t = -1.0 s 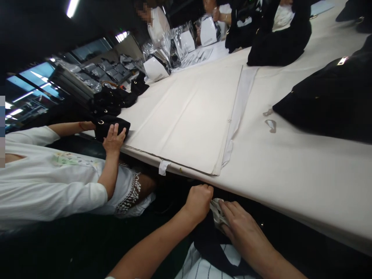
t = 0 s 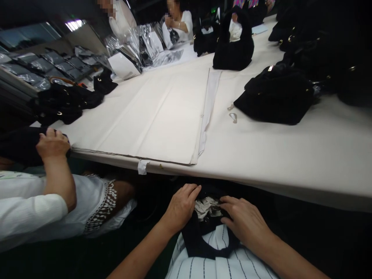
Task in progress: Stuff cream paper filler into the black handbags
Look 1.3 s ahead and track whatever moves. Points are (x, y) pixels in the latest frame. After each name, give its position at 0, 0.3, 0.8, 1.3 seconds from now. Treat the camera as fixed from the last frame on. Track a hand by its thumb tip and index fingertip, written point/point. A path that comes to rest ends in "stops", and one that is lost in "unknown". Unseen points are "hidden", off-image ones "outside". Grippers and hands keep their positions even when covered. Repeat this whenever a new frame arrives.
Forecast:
black handbag: (208, 223) (212, 221) (218, 219) (214, 222)
crumpled cream paper filler: (207, 208) (212, 206) (218, 203) hidden
left hand: (192, 197)/(202, 186) (202, 205)/(208, 203) (208, 204)/(216, 201) (209, 200)/(216, 195)
right hand: (227, 216)/(218, 208) (227, 210)/(222, 192) (239, 199)/(229, 191) (226, 205)/(222, 197)

